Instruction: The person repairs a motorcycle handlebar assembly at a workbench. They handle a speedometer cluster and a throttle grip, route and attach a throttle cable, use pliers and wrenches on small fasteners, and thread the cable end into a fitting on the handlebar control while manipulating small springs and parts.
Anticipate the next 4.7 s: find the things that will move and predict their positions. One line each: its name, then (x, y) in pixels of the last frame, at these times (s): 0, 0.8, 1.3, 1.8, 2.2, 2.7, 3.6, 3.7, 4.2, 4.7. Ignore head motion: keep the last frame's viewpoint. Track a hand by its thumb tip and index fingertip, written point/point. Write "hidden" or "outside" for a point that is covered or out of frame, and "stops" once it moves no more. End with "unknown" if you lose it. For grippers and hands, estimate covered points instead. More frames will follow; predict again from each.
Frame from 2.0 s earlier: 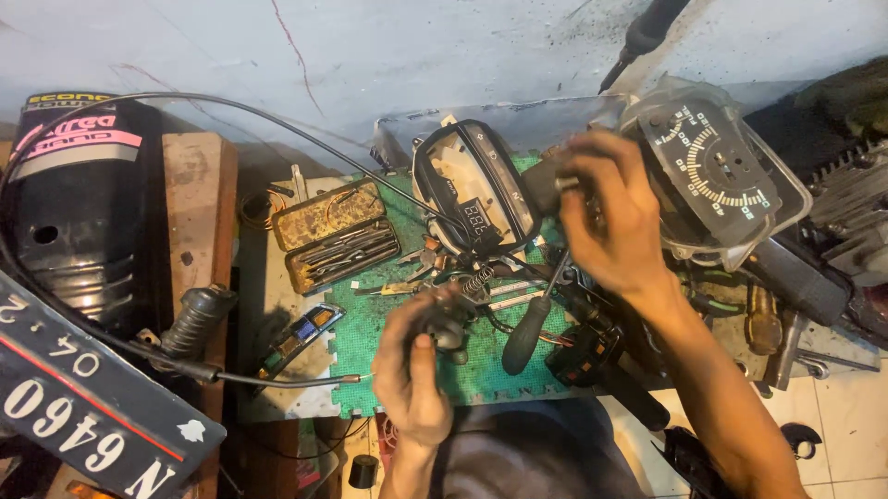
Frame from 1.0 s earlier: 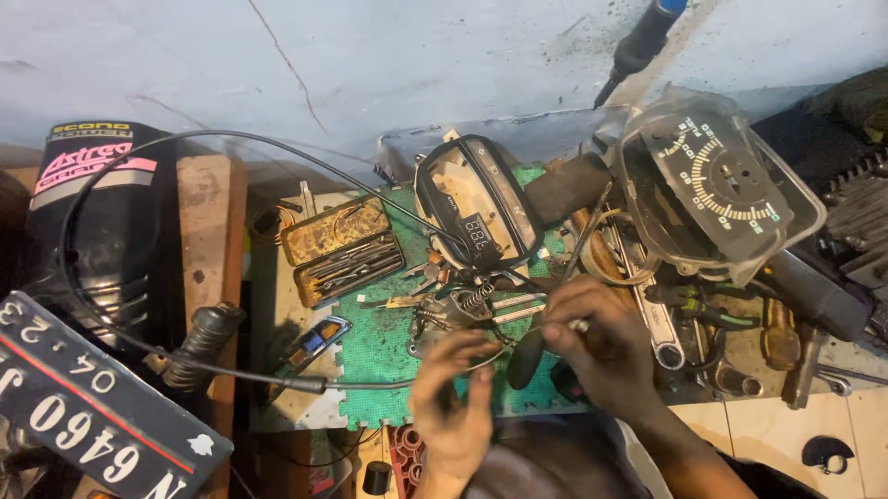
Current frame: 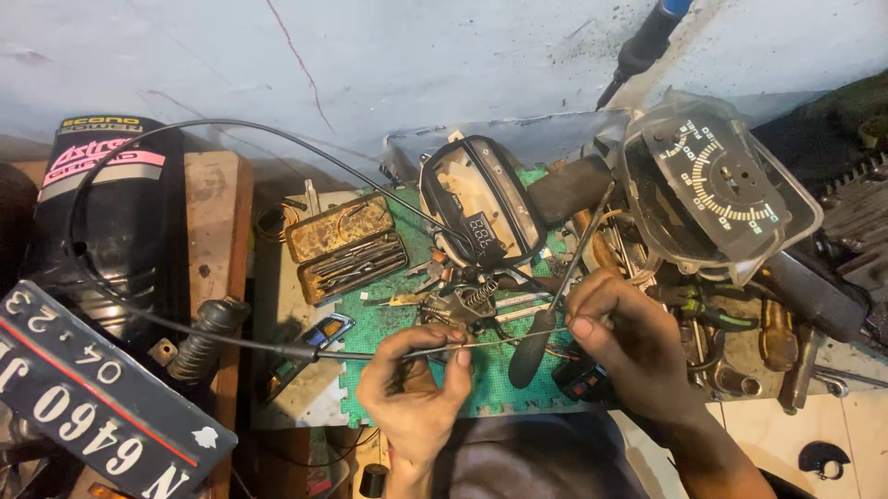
long black throttle cable: (298, 352) (294, 355) (296, 354) (297, 351) (287, 353) (302, 344) (283, 340) (295, 334) (309, 335) (317, 332)
small metal carburetor cap with brass fitting: hidden (579, 275) (561, 278) (546, 290) (534, 291) (507, 316) (487, 331) (493, 333) (503, 334) (513, 340)
left hand: (464, 350)/(436, 332) (465, 371)/(435, 351) (468, 371)/(437, 350) (469, 360)/(441, 337) (459, 334)/(428, 318) (474, 332)/(445, 305) (473, 338)/(462, 334) (473, 337)/(464, 333) (488, 338)/(479, 336) (494, 344)/(484, 335)
right hand: (576, 327)/(584, 328) (599, 220)/(550, 236) (569, 228)/(528, 241) (556, 241)/(513, 252) (554, 315)/(540, 280) (531, 328)/(530, 306) (546, 337)/(553, 324) (549, 332)/(557, 319) (564, 347)/(558, 322) (529, 354)/(534, 333)

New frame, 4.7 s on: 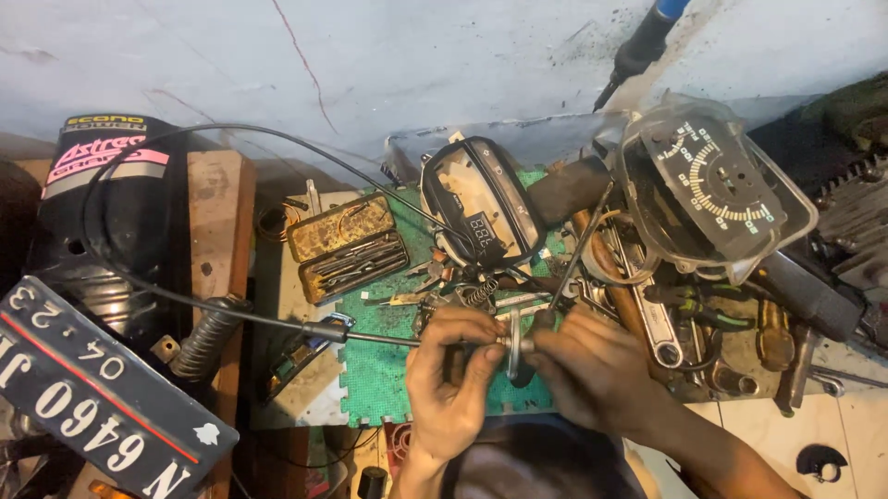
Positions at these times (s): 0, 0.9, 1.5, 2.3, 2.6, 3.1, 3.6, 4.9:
long black throttle cable: (326, 331) (337, 353) (316, 340) (325, 362) (323, 358) (317, 361) (318, 360) (325, 343)
small metal carburetor cap with brass fitting: (515, 342) (497, 344) (498, 347) (510, 353) (508, 356) (508, 359) (509, 360) (516, 346)
left hand: (497, 347)/(487, 337) (479, 364)/(459, 372) (485, 353)/(480, 336) (491, 358)/(487, 342) (492, 353)/(486, 356) (488, 349)/(484, 361) (487, 347)/(481, 361) (486, 344)/(480, 336)
right hand: (531, 357)/(536, 336) (521, 357)/(519, 360) (517, 368)/(512, 334) (529, 364)/(516, 340) (526, 368)/(521, 348) (524, 370)/(525, 344) (524, 369)/(522, 341) (529, 360)/(538, 336)

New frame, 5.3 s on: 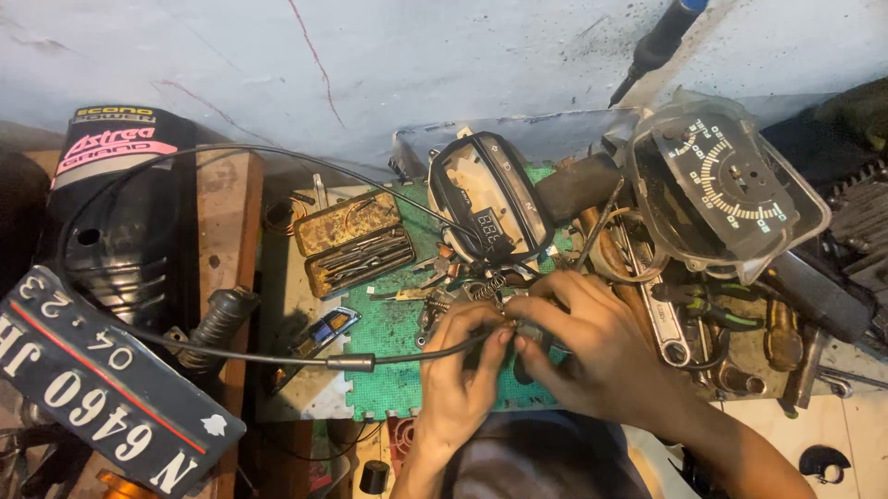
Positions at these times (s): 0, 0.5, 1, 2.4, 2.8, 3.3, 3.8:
long black throttle cable: (352, 363) (366, 375) (330, 345) (325, 341) (320, 339) (317, 339) (323, 347)
left hand: (502, 331)/(495, 316) (518, 333)/(503, 320) (489, 331)/(481, 325) (492, 339)/(484, 324) (490, 337)/(482, 323) (483, 338)/(477, 327) (493, 341)/(490, 325)
right hand: (520, 351)/(513, 307) (527, 341)/(538, 322) (529, 347)/(524, 310) (532, 348)/(529, 319) (529, 348)/(528, 316) stops

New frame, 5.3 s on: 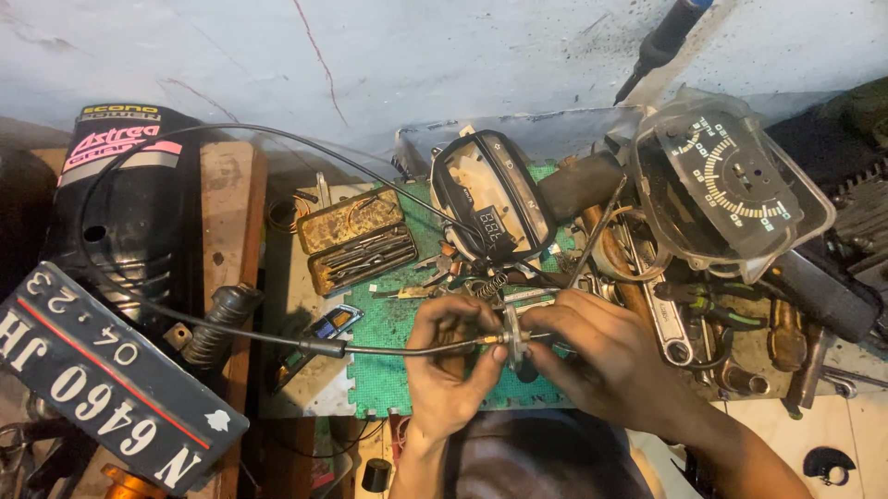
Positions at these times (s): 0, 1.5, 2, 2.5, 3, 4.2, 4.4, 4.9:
long black throttle cable: (323, 347) (327, 342) (323, 347) (317, 338) (317, 323) (307, 338) (309, 333) (348, 332)
small metal carburetor cap with brass fitting: (513, 337) (515, 335) (515, 343) (513, 336) (514, 328) (507, 331) (510, 332) (547, 296)
left hand: (504, 350)/(474, 311) (501, 350)/(473, 316) (506, 353)/(475, 320) (495, 339)/(493, 319) (496, 327)/(494, 317) (493, 334)/(485, 318) (491, 334)/(483, 318) (325, 376)/(349, 287)
right hand: (529, 350)/(531, 318) (531, 347)/(531, 316) (528, 354)/(526, 321) (528, 343)/(534, 321) (530, 338)/(527, 309) (551, 338)/(535, 308) (553, 341)/(540, 317) (564, 304)/(568, 279)

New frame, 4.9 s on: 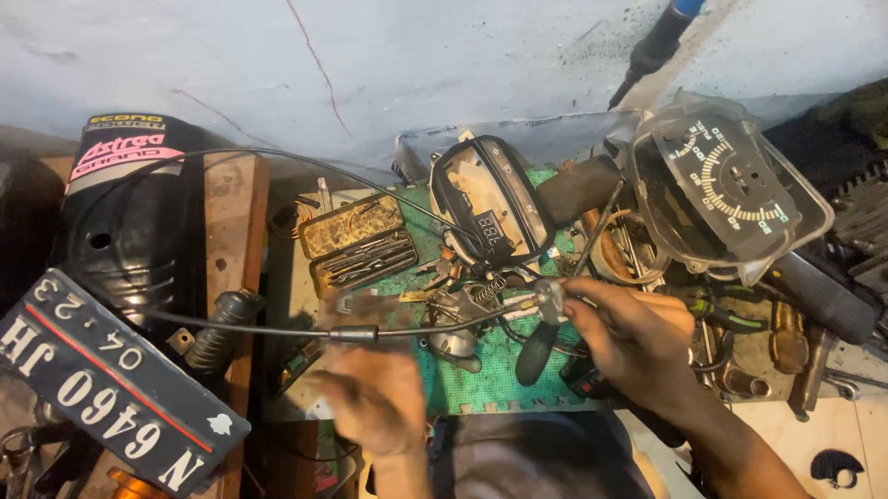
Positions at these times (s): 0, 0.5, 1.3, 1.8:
long black throttle cable: (352, 334) (332, 329) (341, 322) (347, 332)
small metal carburetor cap with brass fitting: (549, 299) (499, 332) (523, 363) (506, 381)
left hand: (329, 377)/(354, 290) (284, 331)/(314, 316) (296, 308)/(334, 312) (311, 315)/(352, 319)
right hand: (566, 308)/(570, 283) (519, 341)/(510, 308) (529, 381)/(522, 346) (519, 396)/(518, 356)

